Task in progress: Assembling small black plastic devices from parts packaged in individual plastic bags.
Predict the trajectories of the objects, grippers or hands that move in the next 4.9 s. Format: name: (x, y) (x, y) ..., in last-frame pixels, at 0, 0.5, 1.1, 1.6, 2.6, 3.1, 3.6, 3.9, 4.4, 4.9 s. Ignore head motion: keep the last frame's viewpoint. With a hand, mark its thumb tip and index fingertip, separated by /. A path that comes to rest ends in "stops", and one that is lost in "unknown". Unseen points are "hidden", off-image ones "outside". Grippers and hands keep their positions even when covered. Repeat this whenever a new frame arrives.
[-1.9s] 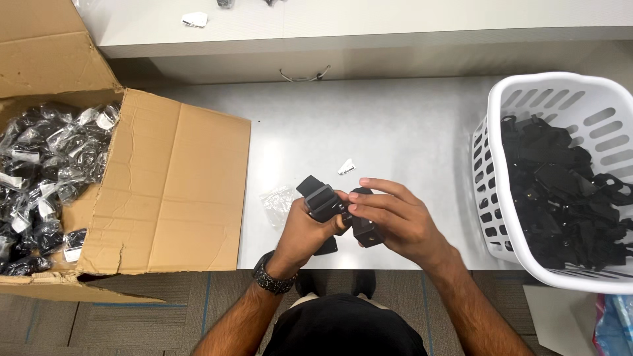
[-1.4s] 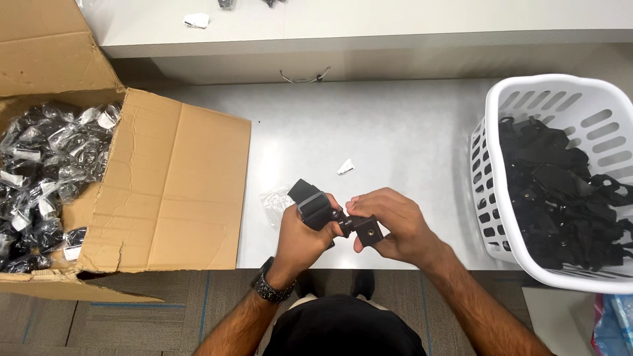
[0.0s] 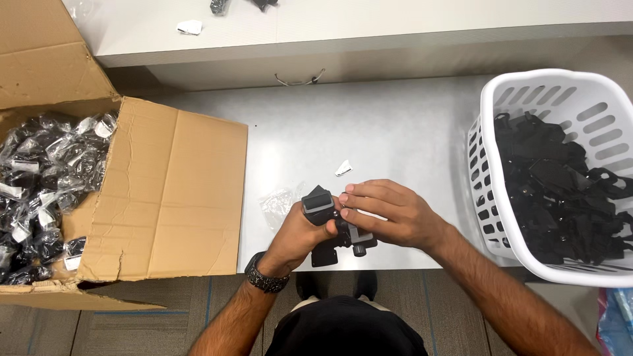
black head strap with phone clamp: (333, 222) (323, 222) (317, 208) (322, 208) (339, 221) (355, 217) (355, 215) (354, 216) (378, 207) (441, 221)
left hand: (345, 223)/(347, 209) (336, 223)/(333, 212) (343, 222)/(330, 208) (345, 216)/(334, 204) (350, 208)/(343, 213) (327, 264)/(330, 242) (290, 268)/(330, 203) (273, 266)/(326, 201) (331, 219)/(343, 197) (412, 226)/(416, 207)
right hand: (346, 228)/(338, 216) (335, 248)/(332, 211) (338, 224)/(339, 220) (339, 207)/(346, 223) (351, 210)/(346, 206) (388, 200)/(373, 187) (406, 195)/(381, 186) (413, 195)/(384, 187) (433, 208)/(410, 182) (450, 244)/(451, 199)

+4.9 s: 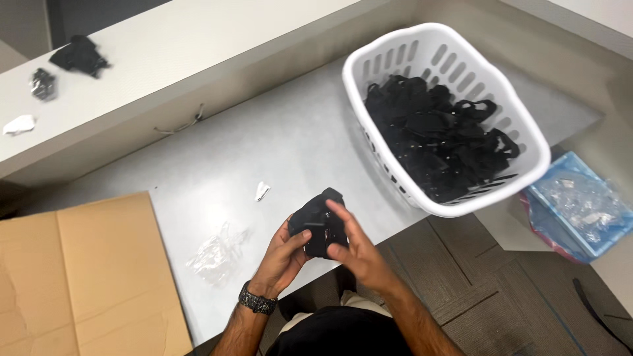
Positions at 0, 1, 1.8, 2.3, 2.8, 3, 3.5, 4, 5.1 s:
black head strap with phone clamp: (319, 223) (365, 202) (487, 124) (448, 108) (449, 98) stops
small clear plastic wrapper: (235, 237) (235, 237) (235, 237) (235, 237) (235, 237) (235, 237) (235, 237) (235, 237) (211, 303)
left hand: (311, 232)/(313, 210) (353, 209)/(356, 194) (460, 217)/(443, 201) (468, 212)/(446, 200) (458, 221)/(447, 201) (443, 225)/(440, 203) (280, 260)/(275, 250) (236, 255)/(219, 246) (205, 316)/(210, 312)
right hand: (326, 246)/(327, 196) (351, 255)/(369, 188) (469, 150)/(485, 109) (442, 111)/(447, 93) (433, 161)/(426, 142) (408, 185)/(400, 166) (397, 176)/(411, 171) (406, 171)/(422, 163) (257, 217)/(255, 196)

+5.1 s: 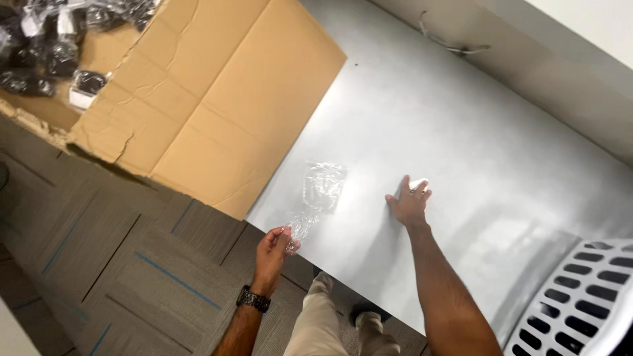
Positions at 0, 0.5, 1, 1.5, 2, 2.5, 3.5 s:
clear plastic bag: (324, 187) (327, 187) (355, 214) (423, 268) outside outside outside
small white paper label: (418, 185) (396, 202) hidden hidden hidden hidden hidden
left hand: (288, 232)/(290, 229) (325, 185)/(322, 184) (353, 216)/(337, 204) (419, 257)/(421, 235) outside outside outside
right hand: (388, 195)/(406, 177) (394, 216)/(390, 209) (382, 221)/(378, 208) (392, 302)/(396, 278) outside outside outside

